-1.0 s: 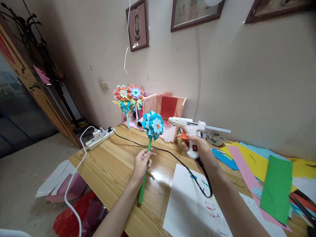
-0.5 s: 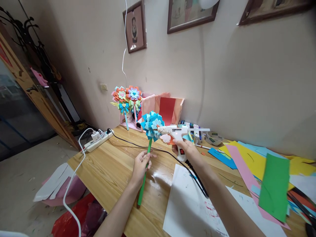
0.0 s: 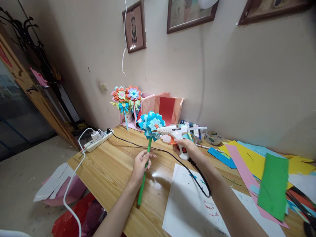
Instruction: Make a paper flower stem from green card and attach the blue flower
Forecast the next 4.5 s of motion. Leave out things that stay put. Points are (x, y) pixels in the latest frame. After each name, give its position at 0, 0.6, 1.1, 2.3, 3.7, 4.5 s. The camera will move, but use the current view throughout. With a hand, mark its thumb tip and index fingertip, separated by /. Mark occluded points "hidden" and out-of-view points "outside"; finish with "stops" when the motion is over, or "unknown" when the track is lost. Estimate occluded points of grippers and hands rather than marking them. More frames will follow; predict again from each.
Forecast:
blue paper flower with green stem: (151, 130) (154, 130) (153, 130) (155, 131) (144, 128) (152, 128)
white hot glue gun: (178, 135) (177, 135) (178, 133) (190, 131) (155, 139) (182, 133)
right hand: (174, 139)/(178, 151) (175, 138)/(175, 146) (177, 138)/(181, 149) (189, 136)/(194, 148) (153, 135)/(153, 138) (184, 139)/(186, 144)

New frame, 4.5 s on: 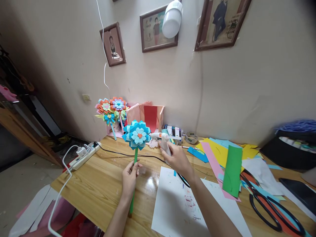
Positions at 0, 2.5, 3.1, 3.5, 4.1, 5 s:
blue paper flower with green stem: (137, 140) (154, 142) (233, 137) (255, 116) (198, 105) (199, 105)
white hot glue gun: (163, 140) (136, 146) stops
left hand: (138, 162)/(139, 160) (158, 170)/(161, 168) (196, 172)/(198, 173) (187, 172)/(189, 173) (181, 169)/(185, 171) (182, 170)/(185, 171)
right hand: (162, 149)/(164, 153) (151, 160)/(146, 168) (239, 174)/(238, 183) (242, 146)/(236, 152) (192, 123)/(191, 123) (198, 131)/(198, 130)

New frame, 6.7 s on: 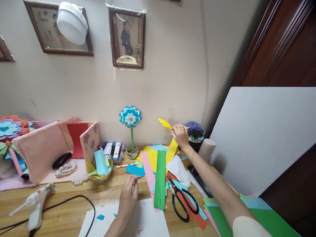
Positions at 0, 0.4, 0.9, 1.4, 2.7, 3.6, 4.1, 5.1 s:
blue paper flower with green stem: (131, 120) (131, 120) (131, 120) (131, 120) (137, 126) (125, 132) (8, 180) outside
white hot glue gun: (38, 202) (38, 202) (38, 202) (38, 202) (38, 202) (38, 202) (38, 202) (57, 187)
folded yellow paper leaves: (172, 128) (130, 156) (132, 148) (157, 129) (139, 134) (137, 148) (126, 201) (126, 201)
left hand: (139, 181)/(143, 178) (133, 154)/(134, 155) (132, 147)/(133, 147) (135, 136)/(134, 134) (141, 146)/(143, 149) (129, 153)/(132, 155) (19, 234)/(35, 231) outside
right hand: (172, 132)/(170, 130) (138, 160)/(134, 158) (135, 149)/(133, 148) (158, 130)/(158, 130) (141, 135)/(140, 133) (139, 149)/(138, 150) (131, 184)/(133, 176) unknown

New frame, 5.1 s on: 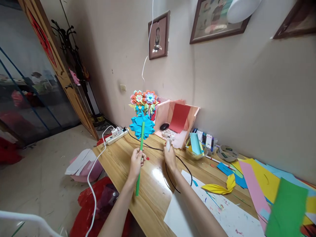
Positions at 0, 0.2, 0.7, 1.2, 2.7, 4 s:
blue paper flower with green stem: (142, 132) (146, 131) (156, 132) (161, 131) (158, 130) (159, 130)
white hot glue gun: (177, 139) (182, 138) (178, 142) (178, 143) (181, 145) (180, 145)
left hand: (143, 150)/(144, 152) (145, 150)/(146, 153) (151, 153)/(151, 155) (153, 155)/(154, 156) (154, 152)/(154, 154) (154, 152)/(155, 154)

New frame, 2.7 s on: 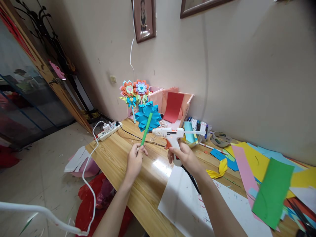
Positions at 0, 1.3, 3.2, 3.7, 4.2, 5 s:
blue paper flower with green stem: (148, 122) (148, 122) (144, 120) (198, 121) (241, 110) (297, 128)
white hot glue gun: (171, 136) (170, 136) hidden (150, 132) stops
folded yellow paper leaves: (218, 172) (218, 172) (218, 172) (214, 172) (243, 153) (295, 151)
left hand: (144, 146)/(145, 147) (143, 146)/(145, 147) (146, 151)/(144, 150) (195, 153)/(190, 152) (229, 147)/(227, 152) (267, 162)/(259, 163)

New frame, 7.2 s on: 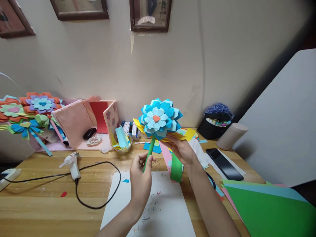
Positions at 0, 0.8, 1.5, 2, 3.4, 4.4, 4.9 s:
blue paper flower with green stem: (158, 124) (159, 125) (151, 118) (150, 119) (157, 122) (161, 121) (162, 121)
folded yellow paper leaves: (160, 136) (162, 136) (179, 132) (192, 141) (161, 141) (165, 142) (167, 142)
left hand: (152, 156)/(151, 155) (153, 156)/(151, 156) (151, 155)/(152, 157) (156, 161)/(158, 163) (155, 162)/(159, 160) (157, 164)/(162, 161) (157, 166)/(162, 161)
right hand: (168, 134)/(165, 131) (167, 136)/(166, 126) (163, 145)/(168, 134) (172, 146)/(176, 147) (166, 151)/(164, 151) (169, 153)/(168, 154) (170, 153)/(168, 155)

